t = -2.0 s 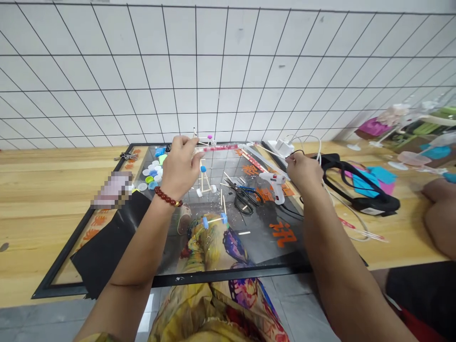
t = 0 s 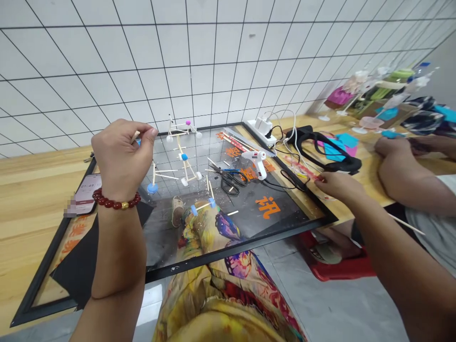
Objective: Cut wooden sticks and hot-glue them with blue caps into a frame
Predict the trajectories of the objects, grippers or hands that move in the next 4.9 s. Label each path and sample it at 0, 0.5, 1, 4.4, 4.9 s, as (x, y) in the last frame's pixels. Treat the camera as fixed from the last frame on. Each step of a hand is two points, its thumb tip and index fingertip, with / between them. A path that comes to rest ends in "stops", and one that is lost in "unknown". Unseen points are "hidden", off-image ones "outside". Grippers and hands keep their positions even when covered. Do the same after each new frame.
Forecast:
long wooden stick: (405, 223) (327, 205) (233, 183) (214, 203) (205, 214)
short wooden stick: hidden hidden (197, 182) (222, 186) (211, 194)
left hand: (153, 131)/(158, 132) (163, 133)/(163, 123) (203, 170)/(211, 169) unknown
right hand: (313, 181)/(320, 184) (270, 144)/(279, 139) (240, 142)/(222, 143) (223, 169)/(222, 173) (214, 177)/(215, 180)

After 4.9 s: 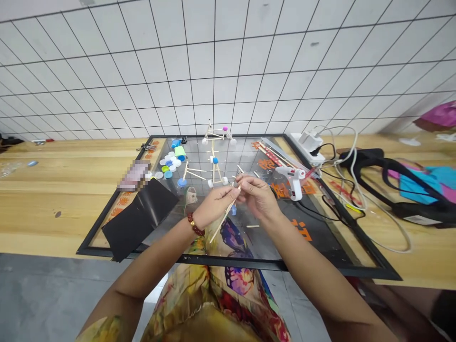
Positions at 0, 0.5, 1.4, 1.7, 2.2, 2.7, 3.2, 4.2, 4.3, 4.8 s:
long wooden stick: (224, 216) (219, 219) (225, 228) (233, 215) (232, 225) (233, 223) (238, 225) (231, 194) (230, 194) (223, 211)
short wooden stick: (234, 199) (226, 200) (232, 202) (243, 191) (237, 197) (239, 199) (244, 203) (237, 185) (236, 184) (231, 193)
left hand: (244, 189)/(245, 198) (234, 192)/(241, 200) (235, 195)/(239, 207) (247, 192)/(246, 203) (240, 194)/(241, 206) (242, 200)/(248, 210) (148, 192)/(140, 180) (243, 185)/(243, 194) (240, 187)/(240, 195) (239, 188)/(241, 199)
right hand: (240, 184)/(241, 187) (231, 187)/(229, 187) (231, 184)/(231, 191) (244, 176)/(242, 182) (235, 183)/(234, 191) (239, 182)/(238, 191) (242, 179)/(242, 189) (241, 180)/(236, 187) (237, 183)/(235, 192) (235, 185)/(231, 189)

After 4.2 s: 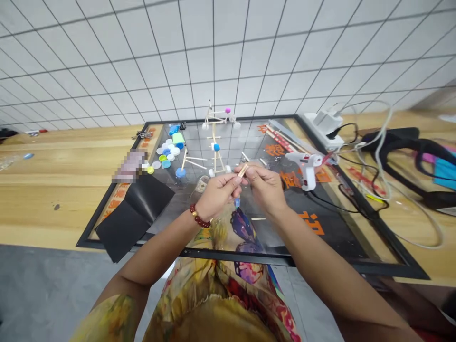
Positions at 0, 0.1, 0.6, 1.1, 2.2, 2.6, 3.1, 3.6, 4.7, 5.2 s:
long wooden stick: (234, 184) (234, 184) (225, 204) (227, 203) (264, 198) (239, 184) (257, 198) (237, 167) (230, 163) (191, 145)
short wooden stick: (242, 174) (241, 173) (235, 183) (236, 182) (269, 212) (243, 215) (248, 232) (240, 197) (229, 192) hidden
left hand: (249, 175)/(248, 185) (245, 176)/(245, 185) (244, 178)/(246, 190) (243, 178)/(245, 192) (256, 219)/(270, 218) (253, 213)/(257, 215) (267, 221)/(261, 225) (247, 180)/(248, 184) (239, 179)/(238, 183) (205, 159)/(206, 162)
right hand: (246, 169)/(240, 177) (242, 172)/(239, 182) (239, 174)/(234, 179) (239, 174)/(234, 177) (295, 231)/(279, 228) (255, 246)/(252, 248) (249, 206)/(250, 212) (245, 205)/(246, 171) (267, 184)/(268, 178) (270, 185)/(272, 180)

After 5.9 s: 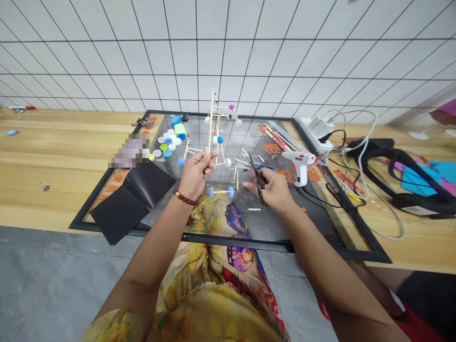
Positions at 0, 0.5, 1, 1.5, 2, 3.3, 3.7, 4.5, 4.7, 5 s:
long wooden stick: (211, 125) (216, 135) (229, 173) (231, 174) (205, 150) (226, 157) (234, 177) (251, 174) (259, 170) (255, 170)
black scissors: (257, 179) (254, 185) (243, 187) (239, 193) (277, 165) (258, 175) (248, 188) (268, 167) (270, 171) (265, 171)
stick axle with two blue caps: (221, 192) (221, 192) (222, 191) (222, 192) (223, 182) (236, 182) (229, 191) (228, 207) stops
left hand: (214, 152)/(215, 156) (220, 159)/(214, 163) (219, 199)/(214, 183) (220, 199)/(217, 181) (209, 176)/(201, 166) (235, 179)/(228, 188) (229, 190)/(221, 196) (255, 182)/(252, 186) (260, 183)/(256, 190) (259, 184)/(253, 193)
right hand: (242, 185)/(251, 181) (237, 197)/(244, 182) (231, 197)/(235, 190) (234, 200)/(235, 191) (255, 168)/(265, 171) (242, 188)/(243, 177) (238, 197)/(239, 189) (251, 176)/(252, 176) (251, 179)/(253, 181) (246, 178)/(248, 180)

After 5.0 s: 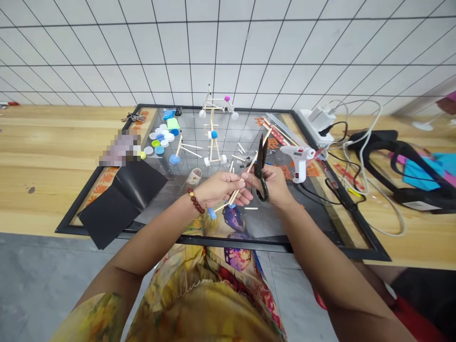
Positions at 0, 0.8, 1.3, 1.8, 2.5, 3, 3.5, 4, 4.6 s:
long wooden stick: (250, 167) (237, 145) (253, 155) (252, 152) (261, 163) (253, 156) (258, 155) (250, 156) (251, 153)
black scissors: (260, 168) (248, 176) (245, 184) (244, 183) (243, 188) (243, 187) (247, 183) (243, 184) (241, 183)
left hand: (254, 183)/(247, 192) (234, 167)/(237, 167) (232, 173)/(238, 179) (230, 171)/(234, 179) (231, 178)/(235, 185) (236, 171)/(235, 181) (237, 172)/(240, 180) (228, 171)/(231, 179) (232, 170)/(231, 181)
right hand: (240, 177)/(243, 178) (240, 184)/(254, 183) (236, 186)/(246, 186) (241, 185)/(246, 186) (241, 189)/(245, 184) (239, 186)/(245, 190) (239, 187)/(243, 185) (244, 188)/(247, 187) (242, 188)/(244, 184)

